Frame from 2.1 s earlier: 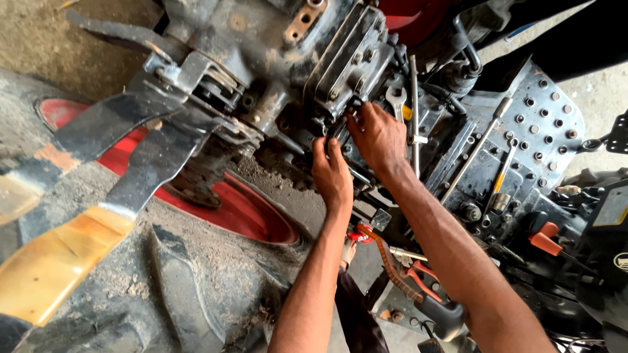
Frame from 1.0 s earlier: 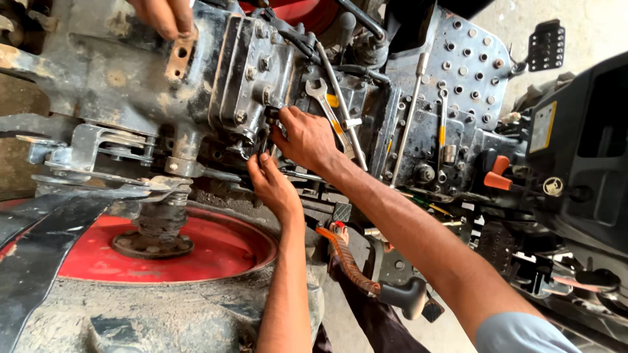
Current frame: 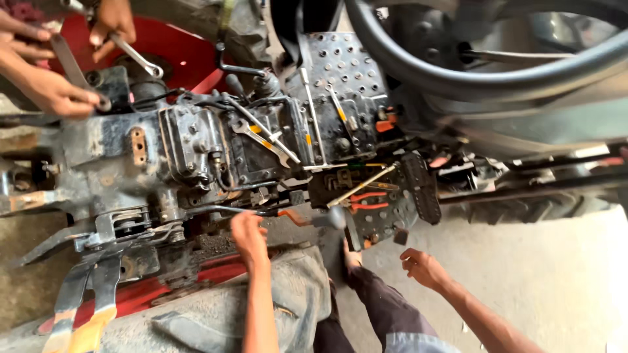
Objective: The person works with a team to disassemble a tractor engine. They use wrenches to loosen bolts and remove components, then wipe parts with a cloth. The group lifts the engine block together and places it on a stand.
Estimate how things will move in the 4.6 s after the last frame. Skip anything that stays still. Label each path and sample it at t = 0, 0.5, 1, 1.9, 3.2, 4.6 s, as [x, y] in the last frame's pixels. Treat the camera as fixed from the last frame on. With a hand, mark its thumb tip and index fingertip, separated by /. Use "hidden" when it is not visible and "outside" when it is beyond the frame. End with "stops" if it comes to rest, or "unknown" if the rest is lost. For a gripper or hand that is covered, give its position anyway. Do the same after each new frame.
left hand: [250, 215]/[252, 211] [319, 308]/[320, 302] outside outside/[291, 352] outside/[561, 348] outside
right hand: [407, 262]/[402, 258] [427, 281]/[420, 275] [484, 292]/[479, 302] [408, 290]/[397, 287] outside outside/[474, 345]

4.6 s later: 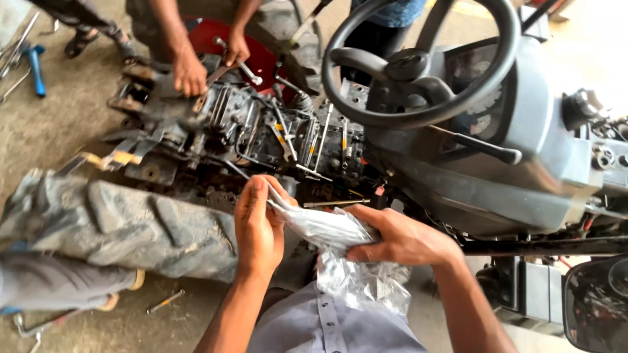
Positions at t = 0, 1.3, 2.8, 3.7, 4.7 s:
white wiping cloth: [326, 227] [319, 172] [275, 198] [242, 179] [241, 178]
clear plastic bag: [363, 275] [329, 238] [548, 101] hidden hidden
left hand: [258, 181]/[277, 189] [300, 153]/[316, 162] [263, 170]/[273, 179] [235, 178]/[232, 174] [235, 180]/[233, 174]
right hand: [352, 258]/[339, 214] [333, 193]/[329, 166] [517, 61]/[530, 60] [261, 150]/[258, 146] [257, 135]/[257, 136]

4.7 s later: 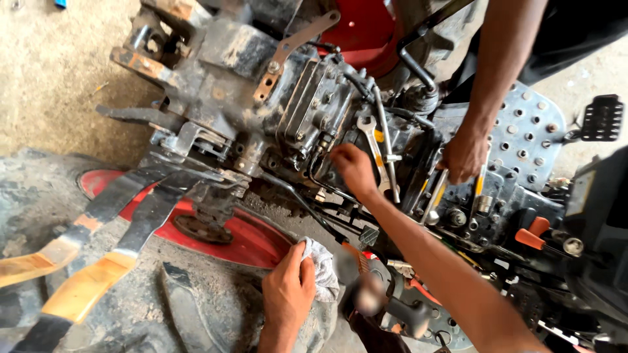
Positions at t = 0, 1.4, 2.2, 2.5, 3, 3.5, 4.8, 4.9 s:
white wiping cloth: [320, 270] [342, 271] [324, 287] outside outside outside outside outside
left hand: [306, 256]/[302, 245] [332, 253]/[330, 243] [323, 269]/[326, 259] [312, 339]/[324, 324] outside unknown
right hand: [333, 156]/[332, 155] [501, 231]/[503, 232] [412, 340]/[406, 332] outside outside outside outside outside

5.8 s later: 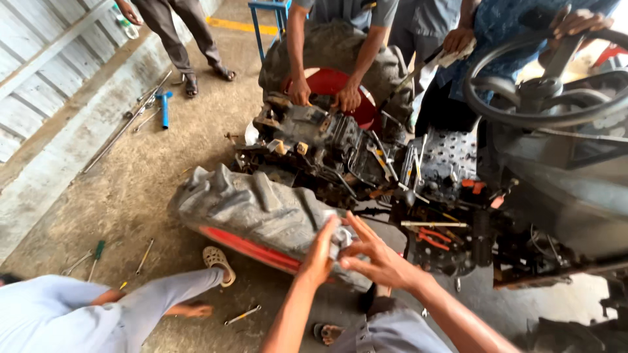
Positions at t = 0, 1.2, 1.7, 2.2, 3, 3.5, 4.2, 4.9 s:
white wiping cloth: [339, 238] [367, 231] [380, 188] [354, 187] [337, 177] [333, 175] [333, 178] [348, 187]
bent lever with orange shaft and black knob: hidden [376, 192] [377, 156] [338, 149] [288, 167] [288, 151] [264, 149] [264, 149]
left hand: [333, 219]/[343, 219] [360, 216]/[367, 213] [380, 180]/[381, 179] [360, 181]/[354, 181] [341, 166]/[331, 171] [342, 168]/[336, 173] [341, 172]/[333, 175] [353, 181]/[333, 175]
right hand: [347, 264]/[339, 251] [405, 189]/[405, 192] [384, 142]/[375, 148] [335, 136]/[330, 127] [256, 147]/[265, 134] [317, 155]/[308, 148] [310, 144]/[308, 145] [372, 202]/[361, 211]

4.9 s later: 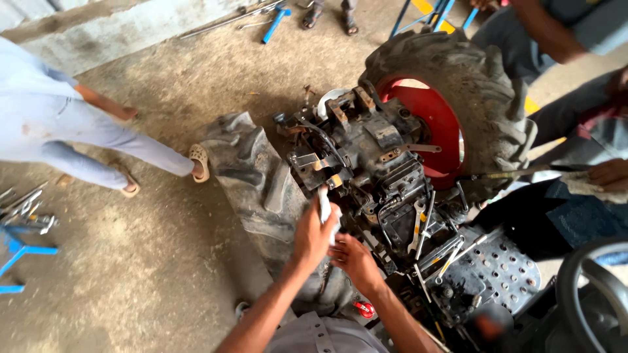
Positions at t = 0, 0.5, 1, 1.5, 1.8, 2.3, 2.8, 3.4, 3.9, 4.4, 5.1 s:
white wiping cloth: [328, 212] [238, 198] [272, 184] [255, 206] [276, 186] [304, 194] [345, 188] [342, 182] [333, 186] [344, 194] [356, 179]
grey cast-metal housing with lift arms and yellow-banded levers: [375, 147] [375, 147] [375, 147] [375, 147] [375, 147] [375, 147] [375, 147] [371, 114] [387, 112] [391, 118] [392, 110]
left hand: [336, 210]/[326, 188] [241, 202]/[246, 192] [227, 211]/[252, 207] [252, 215]/[272, 228] [266, 176]/[283, 184] [302, 180]/[321, 188] [303, 149]/[311, 159] [350, 155]/[348, 168] [356, 165]/[355, 178] [359, 168]/[365, 179] [368, 169]/[365, 178]
right hand: [351, 237]/[337, 236] [255, 213]/[238, 208] [271, 186]/[273, 181] [262, 203]/[252, 193] [278, 188]/[271, 173] [305, 198]/[309, 177] [359, 181]/[348, 174] [353, 170]/[347, 164] [353, 172]/[341, 172] [355, 182]/[349, 184] [358, 175]/[352, 169]

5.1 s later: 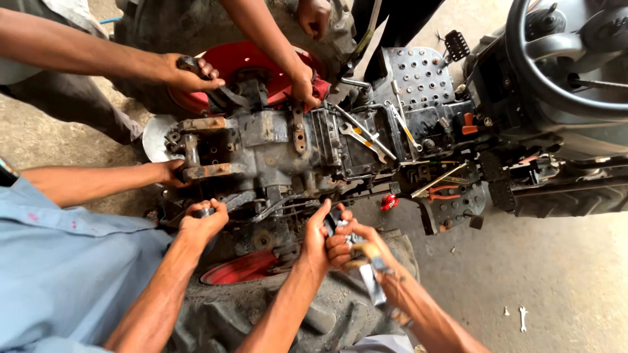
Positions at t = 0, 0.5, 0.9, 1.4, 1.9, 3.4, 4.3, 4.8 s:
grey cast-metal housing with lift arms and yellow-banded levers: [270, 149] [255, 129] [163, 144] [62, 144] [78, 120] [123, 51] outside outside
left hand: [327, 202]/[338, 210] [314, 188]/[327, 196] [233, 183]/[249, 191] [129, 175]/[149, 185] [140, 238]/[147, 223] outside [69, 71]/[59, 70] [94, 46]/[95, 51]
right hand: [342, 228]/[330, 231] [326, 218]/[320, 218] [239, 211]/[234, 220] [132, 202]/[131, 210] [126, 143]/[127, 150] [210, 74]/[205, 84] outside outside

